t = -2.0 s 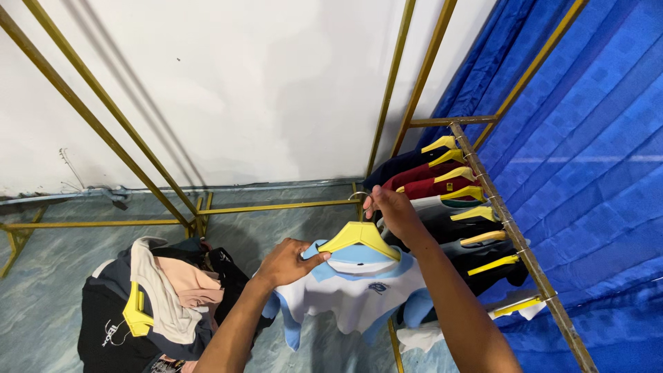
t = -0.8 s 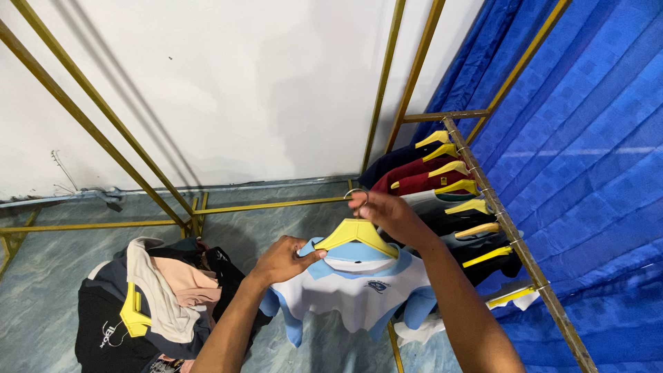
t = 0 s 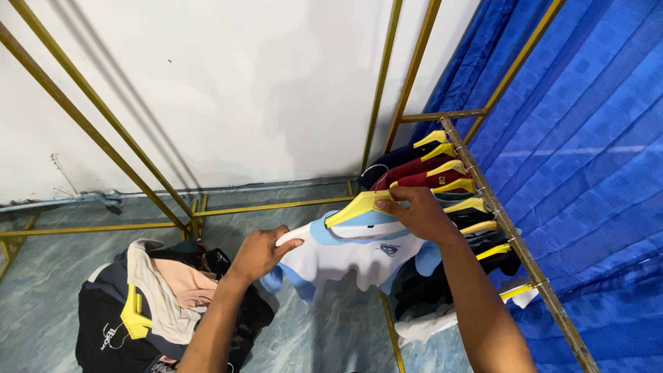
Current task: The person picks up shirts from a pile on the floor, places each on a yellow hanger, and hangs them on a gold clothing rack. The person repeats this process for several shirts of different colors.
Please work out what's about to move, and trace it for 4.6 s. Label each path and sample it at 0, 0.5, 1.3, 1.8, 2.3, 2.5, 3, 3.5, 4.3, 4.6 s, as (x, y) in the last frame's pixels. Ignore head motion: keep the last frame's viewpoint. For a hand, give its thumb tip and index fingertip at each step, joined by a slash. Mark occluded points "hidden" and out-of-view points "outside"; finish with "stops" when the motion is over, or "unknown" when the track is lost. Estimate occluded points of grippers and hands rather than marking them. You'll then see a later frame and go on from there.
white and light blue polo shirt on yellow hanger: (354, 247) (343, 257) (338, 330) outside outside outside outside (442, 367) (457, 365) (458, 363)
left hand: (302, 243)/(287, 243) (293, 238)/(280, 229) (341, 316)/(333, 316) outside outside/(467, 369) outside/(478, 363) outside/(498, 360) outside/(510, 358) outside/(523, 357) outside/(524, 358)
right hand: (377, 205)/(384, 203) (360, 220)/(366, 220) (374, 295)/(367, 297) (443, 360)/(431, 357) (498, 366)/(478, 361) (506, 363)/(484, 358) (525, 367)/(502, 359) (527, 360)/(511, 354) (539, 358)/(528, 348) (540, 357)/(533, 348)

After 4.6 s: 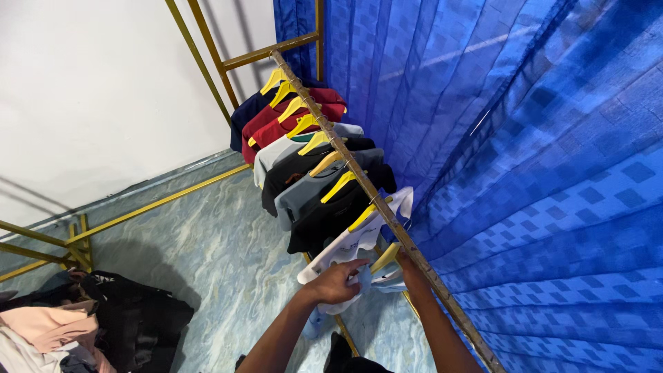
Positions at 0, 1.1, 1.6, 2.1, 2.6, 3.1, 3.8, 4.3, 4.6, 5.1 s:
white and light blue polo shirt on yellow hanger: (371, 281) (377, 283) (385, 267) (382, 261) (373, 256) stops
dark slate T-shirt on yellow hanger: (75, 362) (75, 362) (75, 362) (75, 362) (75, 362) (75, 362) (75, 362) (75, 362) outside outside
light gray shirt: (26, 350) (26, 350) (26, 350) (26, 350) (26, 350) (26, 350) (26, 350) (26, 350) (26, 350) (59, 342)
left hand: (359, 288)/(369, 260) (363, 301)/(364, 272) (350, 296)/(359, 275) (340, 300)/(342, 289) (273, 310)/(273, 302) (204, 327)/(207, 319) (138, 324)/(146, 321) (60, 346)/(70, 349) (70, 357)/outside (81, 338)/(81, 335)
right hand: (400, 252)/(398, 246) (402, 252)/(401, 249) (399, 248)/(405, 243) (371, 275)/(380, 265) (300, 286)/(301, 289) (207, 303)/(204, 308) (121, 304)/(123, 311) (108, 312)/(110, 322) (110, 321)/(112, 331) (86, 339)/(98, 327)

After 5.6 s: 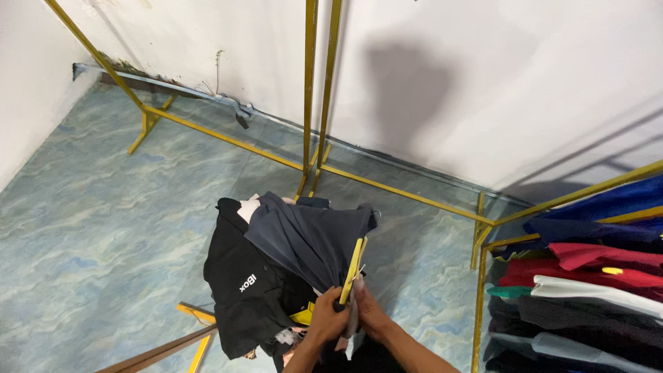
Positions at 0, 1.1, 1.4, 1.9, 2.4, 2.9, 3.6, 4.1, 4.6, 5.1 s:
dark slate T-shirt on yellow hanger: (311, 243) (323, 238) (412, 264) (548, 339) (547, 356) outside outside outside outside outside
light gray shirt: (352, 316) outside stops
left hand: (350, 302)/(348, 297) (318, 241)/(319, 224) (417, 268)/(424, 241) (509, 328)/(485, 281) (498, 328)/(465, 288) outside outside outside outside outside
right hand: (358, 287)/(349, 278) (378, 286)/(380, 270) (478, 276)/(515, 243) outside outside outside outside outside outside unknown

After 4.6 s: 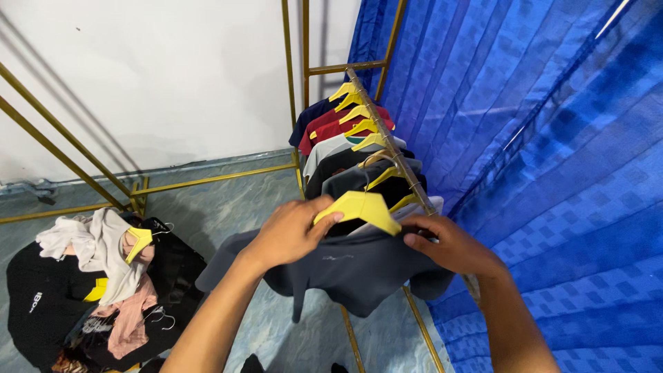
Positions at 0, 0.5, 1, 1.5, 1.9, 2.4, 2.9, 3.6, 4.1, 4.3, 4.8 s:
dark slate T-shirt on yellow hanger: (347, 264) (372, 305) (352, 299) (352, 285) (348, 286) (357, 302) (352, 311) (348, 315) (357, 311) (362, 301) (369, 256)
left hand: (341, 216)/(330, 216) (360, 246)/(348, 252) (353, 248)/(347, 247) (347, 246)/(344, 244) (348, 250)/(341, 250) (348, 256)/(341, 264) (344, 269)/(339, 276) (350, 280)/(344, 284) (367, 277)/(355, 280) (336, 301)/(330, 267) (292, 250)/(282, 243)
right hand: (405, 239)/(398, 227) (422, 211)/(380, 185) (373, 222)/(377, 201) (360, 204)/(371, 212) (358, 213)/(378, 217) (366, 211)/(367, 220) (355, 244)/(350, 242) (356, 288)/(362, 258) (373, 280)/(383, 261) (382, 270)/(394, 247) (400, 220)/(415, 206)

